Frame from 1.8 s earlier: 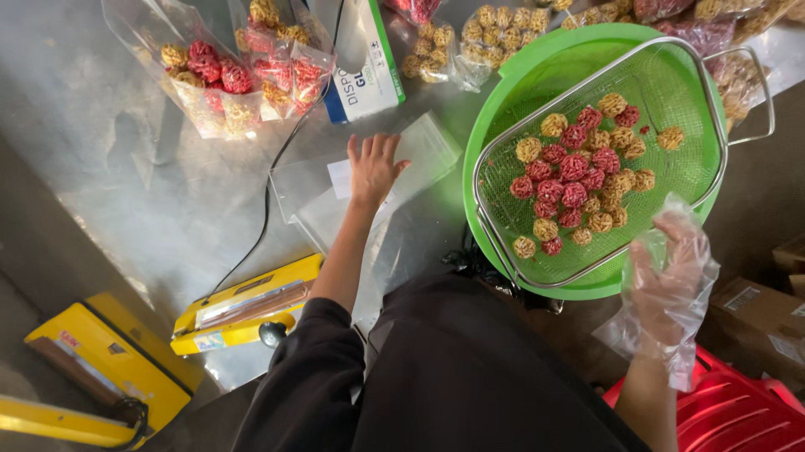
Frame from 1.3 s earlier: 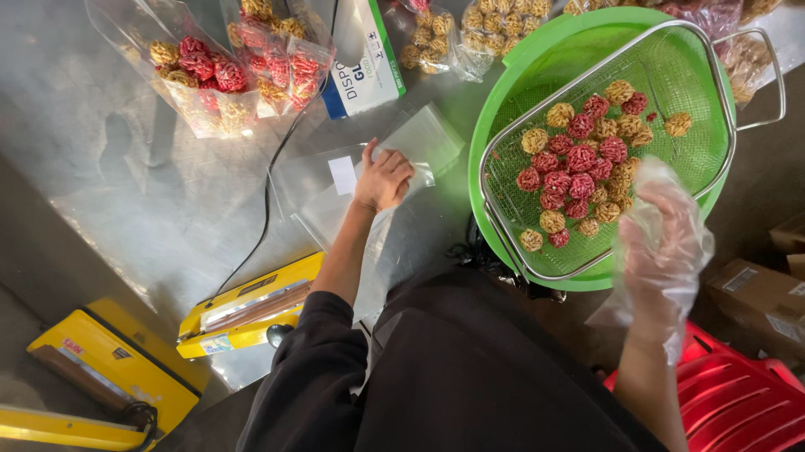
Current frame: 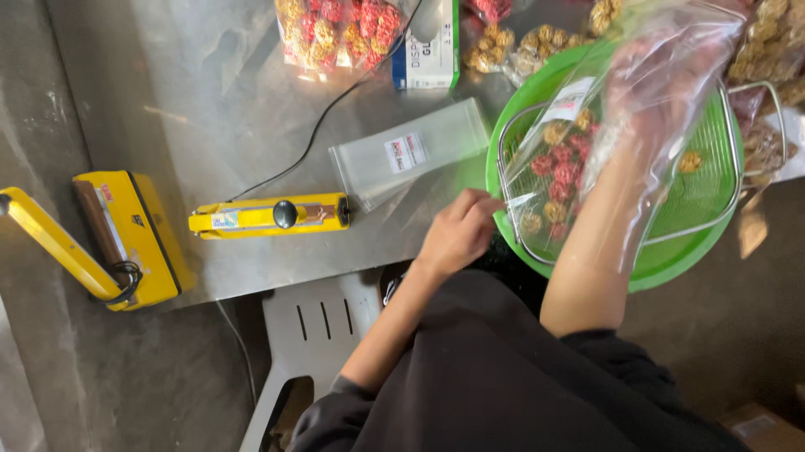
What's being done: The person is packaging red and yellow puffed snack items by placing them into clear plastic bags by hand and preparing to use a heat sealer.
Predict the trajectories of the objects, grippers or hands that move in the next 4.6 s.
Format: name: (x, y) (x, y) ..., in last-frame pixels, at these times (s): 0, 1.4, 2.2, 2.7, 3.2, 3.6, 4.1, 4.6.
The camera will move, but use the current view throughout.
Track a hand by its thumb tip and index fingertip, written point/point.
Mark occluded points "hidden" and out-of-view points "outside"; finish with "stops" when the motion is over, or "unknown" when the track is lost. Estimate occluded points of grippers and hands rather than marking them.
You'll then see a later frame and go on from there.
clear plastic bag with label: (591, 144) (455, 202) (445, 201) (444, 201) (454, 199) (464, 197) (467, 197) (463, 203)
handful of red snack balls: hidden hidden hidden (520, 160) (542, 141) (458, 188) (461, 185) (457, 193)
left hand: (496, 214)/(503, 195) (422, 229)/(431, 183) (436, 233)/(432, 174) (437, 232)/(440, 170) (441, 234)/(437, 167) (446, 229)/(442, 165) (451, 226)/(445, 164) (444, 238)/(441, 171)
right hand: (665, 38)/(644, 20) (573, 179)/(582, 139) (503, 194)/(521, 145) (512, 189)/(515, 130) (523, 164)/(529, 113) (534, 214)/(544, 170) (539, 233)/(551, 174) (544, 208)/(556, 167)

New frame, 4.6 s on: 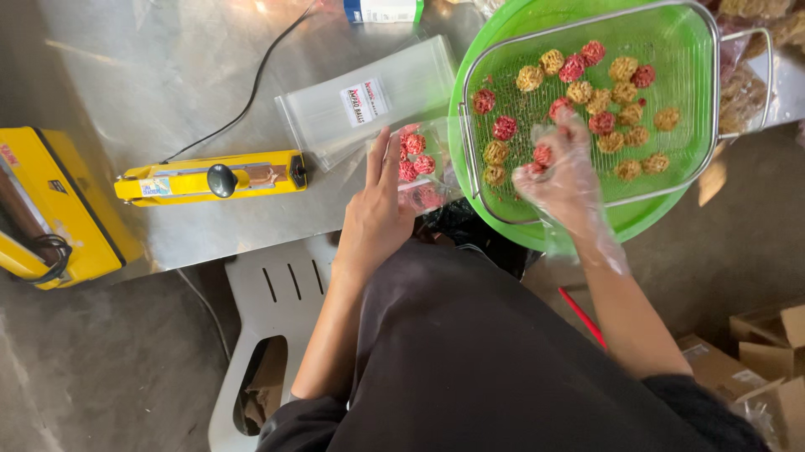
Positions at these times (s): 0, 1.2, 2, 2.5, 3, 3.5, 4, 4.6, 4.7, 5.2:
clear plastic bag with label: (421, 167) (405, 164) (404, 157) (410, 159) (402, 166) (409, 170) (392, 186) (388, 182) (398, 174) (406, 182)
handful of red and yellow snack balls: hidden (495, 112) (495, 112) (495, 112) (495, 112) (463, 76) (392, 184) hidden hidden hidden
handful of red and yellow snack balls: hidden hidden hidden hidden hidden hidden hidden (506, 184) (506, 184) (499, 167)
left hand: (400, 207)/(393, 130) (388, 196)/(374, 122) (396, 195)/(376, 122) (393, 197)/(388, 126) (397, 206)/(391, 135) (396, 193)/(389, 122) (371, 205)/(372, 138) (371, 212)/(364, 152) (375, 211)/(372, 149) (402, 222)/(384, 147)
right hand: (511, 171)/(525, 124) (512, 183)/(531, 116) (530, 180)/(540, 131) (531, 175)/(550, 131) (389, 196)/(390, 132) (425, 120)/(448, 58) (465, 155)/(454, 135) (505, 207)/(491, 159) (506, 204)/(491, 159) (480, 172)/(480, 148)

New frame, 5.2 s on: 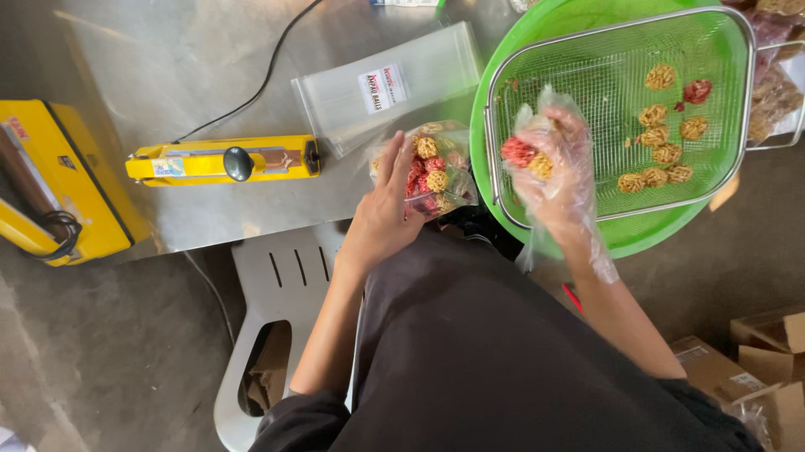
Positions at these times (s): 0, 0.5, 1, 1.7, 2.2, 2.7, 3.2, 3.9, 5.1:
clear plastic bag with label: (428, 168) (423, 155) (421, 150) (426, 163) (416, 164) (412, 158) (410, 159) outside outside
handful of red and yellow snack balls: (526, 157) (423, 147) (421, 141) hidden hidden hidden hidden hidden hidden
handful of yellow snack balls: (655, 153) (624, 154) (604, 154) (575, 146) (413, 166) hidden hidden hidden hidden
left hand: (420, 209)/(407, 131) (400, 197)/(390, 124) (403, 189)/(394, 113) (403, 208)/(399, 145) (387, 195)/(378, 129) (381, 192)/(375, 119) (389, 190)/(384, 120) outside (469, 39)/(470, 36)
right hand: (504, 162)/(508, 136) (587, 88)/(607, 47) (571, 183)/(601, 130) (541, 163)/(572, 118) (531, 116)/(547, 82) (503, 176)/(507, 148) (470, 159)/(480, 131) (707, 28)/(696, 5) outside

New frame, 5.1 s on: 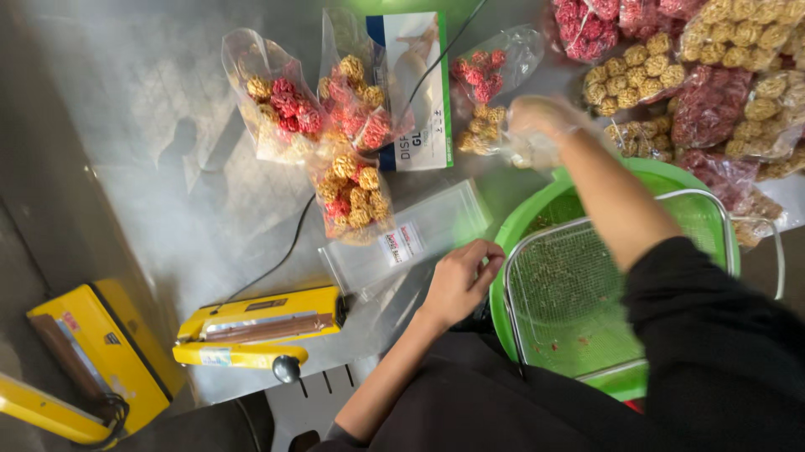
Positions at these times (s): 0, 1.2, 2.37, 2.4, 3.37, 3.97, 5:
small bag of yellow snack balls: (485, 129) (547, 207) (630, 331) (633, 332) hidden hidden hidden
small bag of red snack balls: (484, 73) (647, 239) (680, 344) (683, 348) hidden hidden hidden
bag of yellow snack balls: (633, 75) (633, 75) (633, 75) (633, 75) (633, 75) (637, 134) (658, 276)
left hand: (497, 267)/(497, 260) (557, 247)/(561, 206) (682, 325)/(666, 315) (677, 321)/(661, 312) unknown
right hand: (504, 130)/(511, 114) (613, 300)/(665, 254) (671, 300)/(682, 297) (673, 305)/(690, 299) (641, 323)/(644, 314) (649, 290)/(655, 266) (618, 297)/(639, 262)

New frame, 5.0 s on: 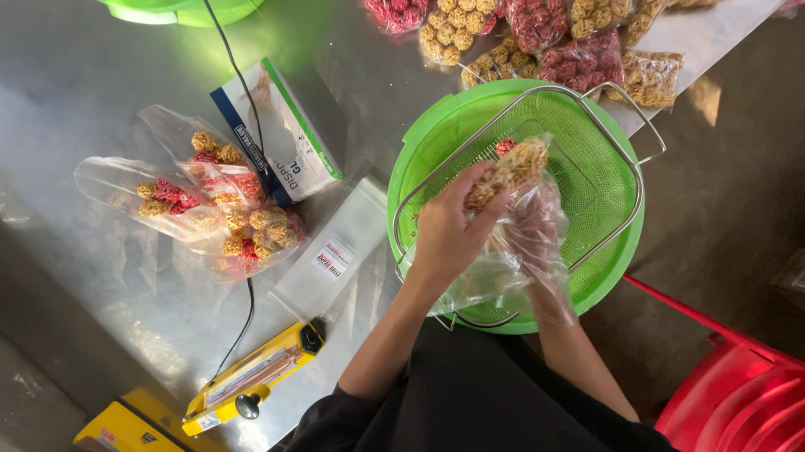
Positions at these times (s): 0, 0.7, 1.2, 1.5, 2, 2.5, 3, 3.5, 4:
bag of yellow snack balls: (506, 178) (449, 143) (496, 88) (449, 43) (430, 77) (440, 126) (461, 226) (415, 308) (400, 312)
bag of red snack balls: (537, 20) (537, 20) (532, 25) outside outside (724, 126) (519, 162) (434, 212) (419, 213)
left hand: (503, 193)/(487, 159) (416, 56)/(414, 88) (546, 41)/(537, 47) outside outside (605, 55)/(568, 26) (536, 150)/(510, 125) (411, 228)/(394, 212) (393, 235)/(376, 220)
right hand: (495, 214)/(506, 172) (499, 210)/(491, 208) (624, 257)/(625, 250) (608, 259)/(611, 252) (614, 185)/(630, 159) (776, 163)/(766, 120) (558, 149)/(553, 153) (523, 133)/(522, 132) (534, 134)/(534, 122)

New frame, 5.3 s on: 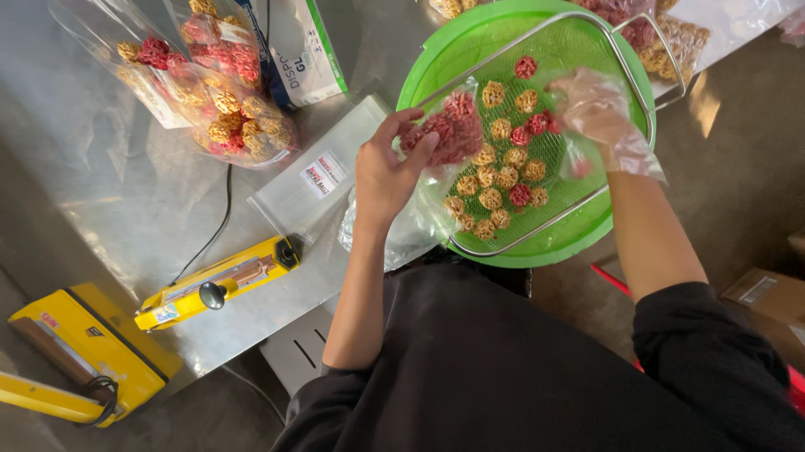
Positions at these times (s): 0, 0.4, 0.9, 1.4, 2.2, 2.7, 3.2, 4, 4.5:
bag of yellow snack balls: (396, 232) (423, 204) (426, 201) (512, 172) hidden hidden hidden hidden hidden
bag of red snack balls: (445, 131) (532, 95) (567, 132) (528, 113) hidden hidden hidden hidden hidden
clear plastic bag with label: hidden hidden hidden hidden (334, 181) (334, 181) (334, 181) (329, 171) (313, 158)
left hand: (433, 138)/(416, 114) (532, 114)/(505, 88) (546, 129)/(547, 118) (533, 62)/(529, 79) (405, 300)/(400, 295) (373, 192)/(353, 163) (373, 187)/(354, 171) (332, 147)/(335, 134) (358, 142)/(357, 134)
right hand: (553, 102)/(551, 76) (498, 123)/(561, 68) (562, 176)/(594, 109) (565, 132)/(567, 95) (514, 247)/(503, 252) (604, 288)/(590, 283) (597, 277)/(589, 273) (580, 114)/(577, 118) (552, 84)/(555, 75)

